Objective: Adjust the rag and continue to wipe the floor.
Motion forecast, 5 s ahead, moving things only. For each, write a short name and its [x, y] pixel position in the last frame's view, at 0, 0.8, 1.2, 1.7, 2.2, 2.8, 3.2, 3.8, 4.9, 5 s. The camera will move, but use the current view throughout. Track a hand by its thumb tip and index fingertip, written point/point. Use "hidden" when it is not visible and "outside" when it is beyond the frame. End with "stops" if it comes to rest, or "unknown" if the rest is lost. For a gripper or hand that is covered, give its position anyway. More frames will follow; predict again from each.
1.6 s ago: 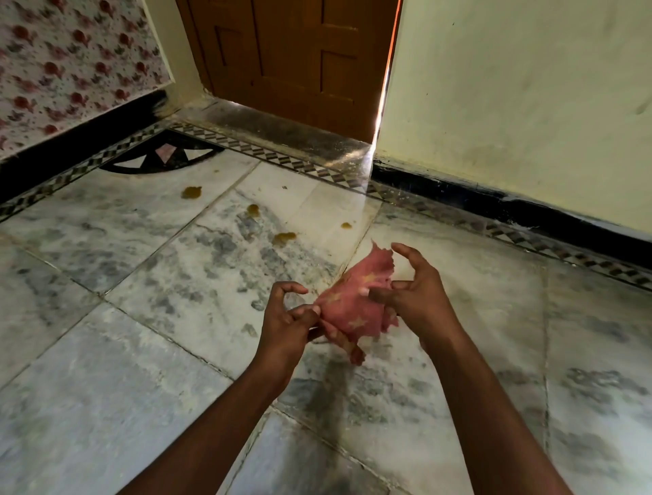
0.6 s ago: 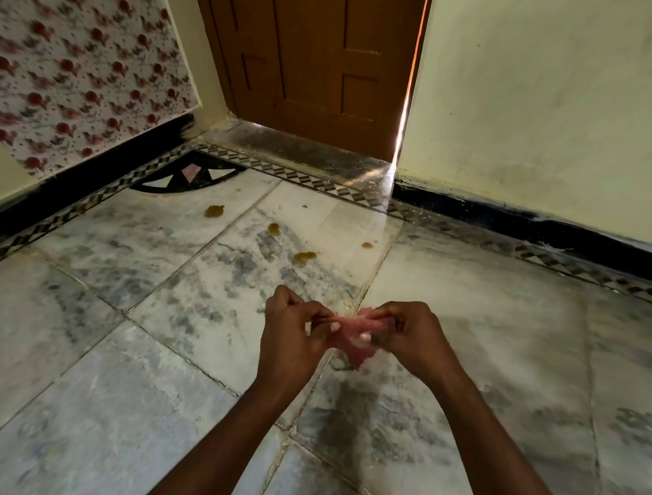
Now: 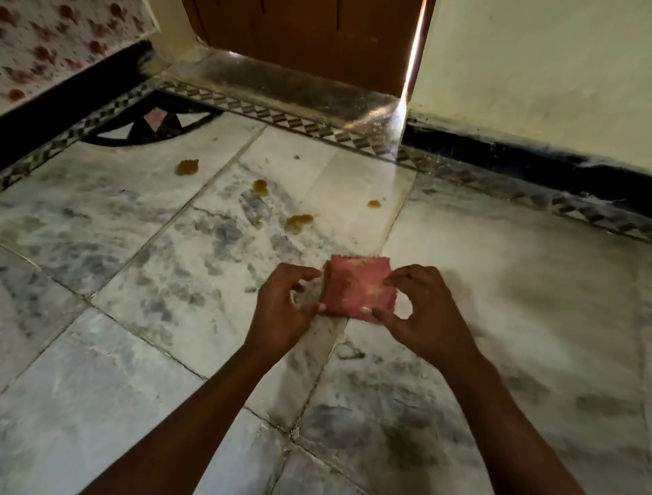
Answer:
pink rag: [358, 287] [345, 245] [300, 254] [280, 241] [287, 222] [261, 185] [241, 185] [196, 155] [164, 165] [188, 164]
left hand: [322, 307]/[322, 278] [202, 253]/[180, 235] [199, 252]/[179, 242] [198, 253]/[180, 246] [202, 253]/[188, 242] [118, 217]/[100, 212] [115, 217]/[97, 215] stops
right hand: [369, 306]/[386, 287] [330, 259]/[352, 234] [291, 278]/[291, 244] [264, 259]/[281, 230] [262, 235]/[287, 215] [233, 192]/[262, 176] [219, 205]/[240, 179] [171, 167]/[190, 145] [150, 183]/[146, 158] [173, 182]/[181, 162]

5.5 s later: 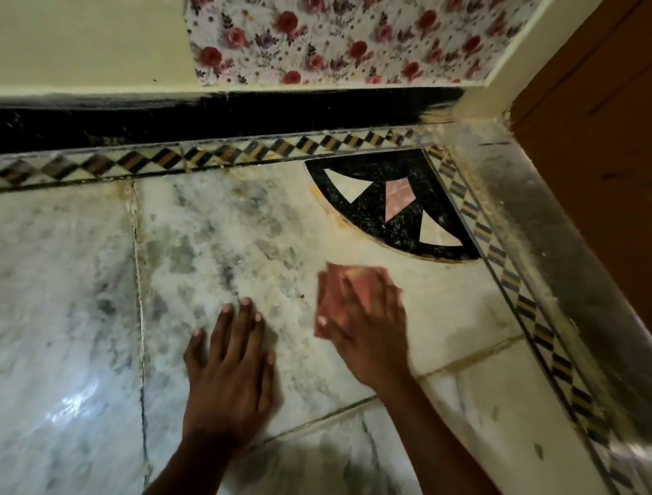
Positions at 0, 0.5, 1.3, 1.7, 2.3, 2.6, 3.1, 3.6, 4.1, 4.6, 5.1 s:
pink rag: [354, 296] [306, 245] [409, 252] [357, 323] [436, 357] [381, 316] [452, 354] [490, 470] outside outside outside
left hand: [266, 357]/[254, 317] [264, 357]/[253, 317] [264, 356]/[252, 316] [266, 355]/[257, 315] [266, 358]/[254, 317] [264, 358]/[250, 319] [264, 364]/[251, 321] [279, 450]/[272, 395] outside outside outside
right hand: [326, 317]/[344, 275] [272, 259]/[284, 225] [377, 248]/[408, 233] [328, 345]/[338, 304] [397, 362]/[437, 332] [341, 332]/[369, 294] [413, 348]/[451, 328] [431, 458]/[479, 428] outside outside outside

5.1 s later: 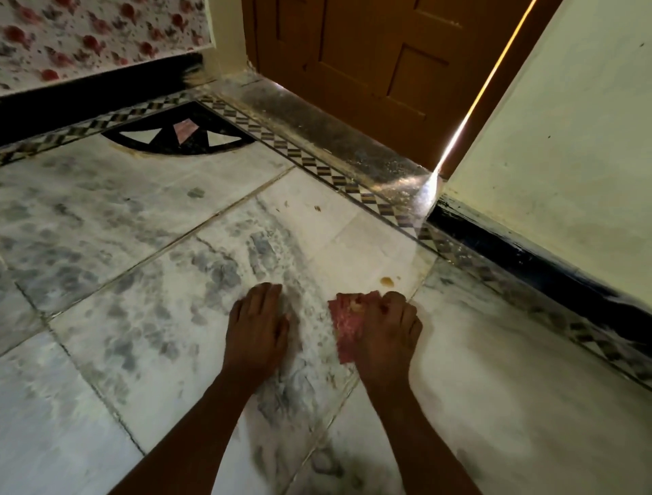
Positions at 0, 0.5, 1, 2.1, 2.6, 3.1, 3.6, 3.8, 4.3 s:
pink rag: [354, 322] [395, 273] [420, 259] [355, 219] [328, 209] [304, 196] [396, 247] [381, 301] [385, 310]
left hand: [285, 315]/[275, 290] [266, 260]/[255, 239] [261, 262]/[249, 241] [263, 263]/[252, 243] [261, 261]/[249, 242] [262, 261]/[252, 243] [261, 260]/[249, 243] [262, 259]/[250, 242] [260, 265]/[248, 246]
right hand: [367, 335]/[376, 308] [366, 269]/[394, 256] [394, 253]/[426, 248] [338, 225]/[354, 209] [312, 216]/[327, 198] [293, 204]/[300, 188] [378, 245]/[399, 239] [368, 315]/[385, 291] [378, 324]/[386, 303]

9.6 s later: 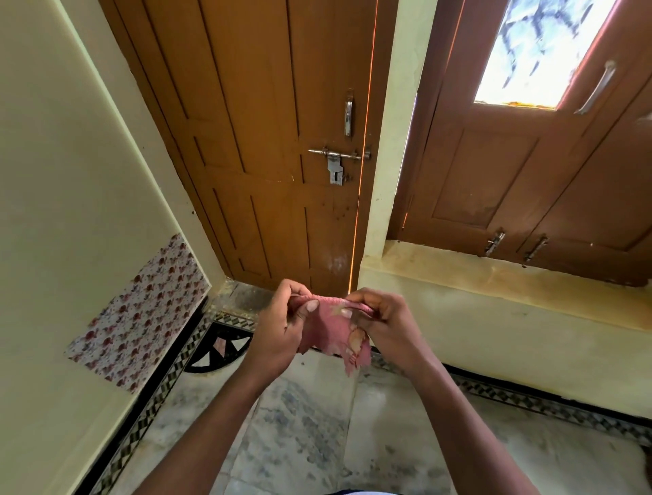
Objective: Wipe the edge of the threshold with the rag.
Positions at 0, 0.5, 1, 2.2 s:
pink rag: [332, 328] [336, 330] [397, 288] [406, 247]
left hand: [323, 299]/[313, 296] [309, 309]/[304, 306] [375, 284]/[383, 276] [399, 244]/[396, 236]
right hand: [348, 312]/[341, 307] [351, 325]/[368, 285] [413, 281]/[413, 277] [413, 246]/[410, 240]

